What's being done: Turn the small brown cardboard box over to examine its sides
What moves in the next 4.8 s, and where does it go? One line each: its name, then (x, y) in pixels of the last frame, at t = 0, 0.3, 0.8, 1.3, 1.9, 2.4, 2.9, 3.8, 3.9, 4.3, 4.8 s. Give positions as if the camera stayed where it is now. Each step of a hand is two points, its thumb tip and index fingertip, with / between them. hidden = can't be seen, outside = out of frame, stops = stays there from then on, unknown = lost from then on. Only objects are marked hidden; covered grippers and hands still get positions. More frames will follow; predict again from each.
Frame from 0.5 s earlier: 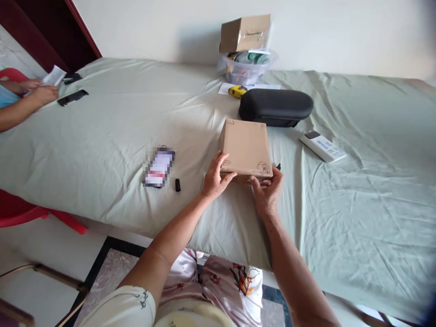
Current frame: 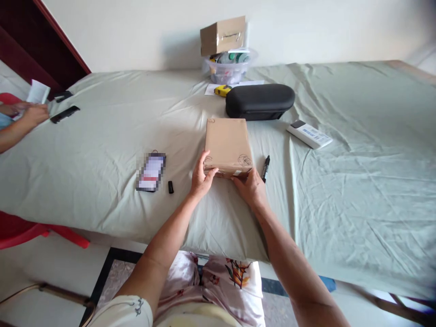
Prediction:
small brown cardboard box: (228, 146) (229, 146) (228, 149) (224, 150) (226, 150) (225, 149) (228, 151) (225, 154) (224, 156) (221, 153) (227, 152)
black marker pen: (266, 168) (266, 168) (266, 168) (266, 168) (266, 168) (266, 168) (266, 168) (266, 168) (266, 168) (266, 168) (279, 168)
left hand: (217, 166)/(207, 151) (219, 167)/(202, 147) (220, 171)/(205, 153) (217, 171)/(201, 152) (217, 173)/(206, 155) (219, 173)/(202, 153) (220, 174)/(205, 153) (219, 169)/(197, 148) (215, 168)/(191, 147) (225, 177)/(213, 158) (210, 173)/(216, 165)
right hand: (231, 177)/(241, 163) (236, 178)/(241, 166) (236, 179)/(241, 166) (237, 182)/(239, 167) (237, 182)/(238, 171) (237, 183)/(241, 163) (241, 173)/(243, 164) (240, 176)/(242, 165) (234, 182)/(241, 161) (245, 173)/(241, 168) (275, 174)/(274, 164)

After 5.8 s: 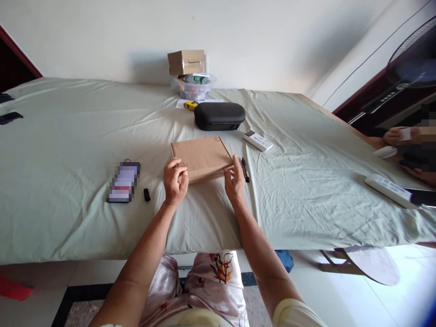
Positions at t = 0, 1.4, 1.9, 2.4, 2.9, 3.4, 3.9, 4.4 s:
small brown cardboard box: (201, 159) (199, 155) (187, 156) (189, 156) (183, 148) (196, 151) (204, 154) (201, 153)
left hand: (184, 171)/(185, 168) (197, 173)/(168, 162) (173, 163)/(157, 158) (167, 163)/(158, 161) (172, 167)/(154, 152) (201, 177)/(170, 156) (193, 178)/(181, 161) (185, 173)/(183, 163)
right hand: (225, 168)/(231, 155) (207, 172)/(222, 169) (206, 177)/(211, 184) (206, 178)/(214, 160) (207, 176)/(209, 175) (201, 182)/(208, 188) (227, 174)/(222, 156) (211, 174)/(210, 163)

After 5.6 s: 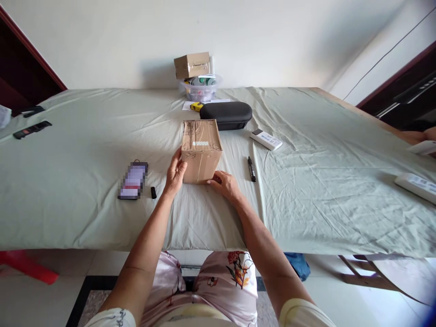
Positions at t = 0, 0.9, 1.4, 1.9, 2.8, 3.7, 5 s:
small brown cardboard box: (202, 151) (197, 146) (198, 145) (199, 144) (206, 162) (207, 161) (203, 156)
left hand: (184, 164)/(183, 149) (200, 177)/(175, 157) unknown
right hand: (204, 180)/(209, 179) (202, 181)/(206, 179) (200, 181)/(201, 177) (225, 167)/(227, 167) (202, 185)/(200, 182) (239, 163)/(236, 163) (223, 179)/(223, 177)

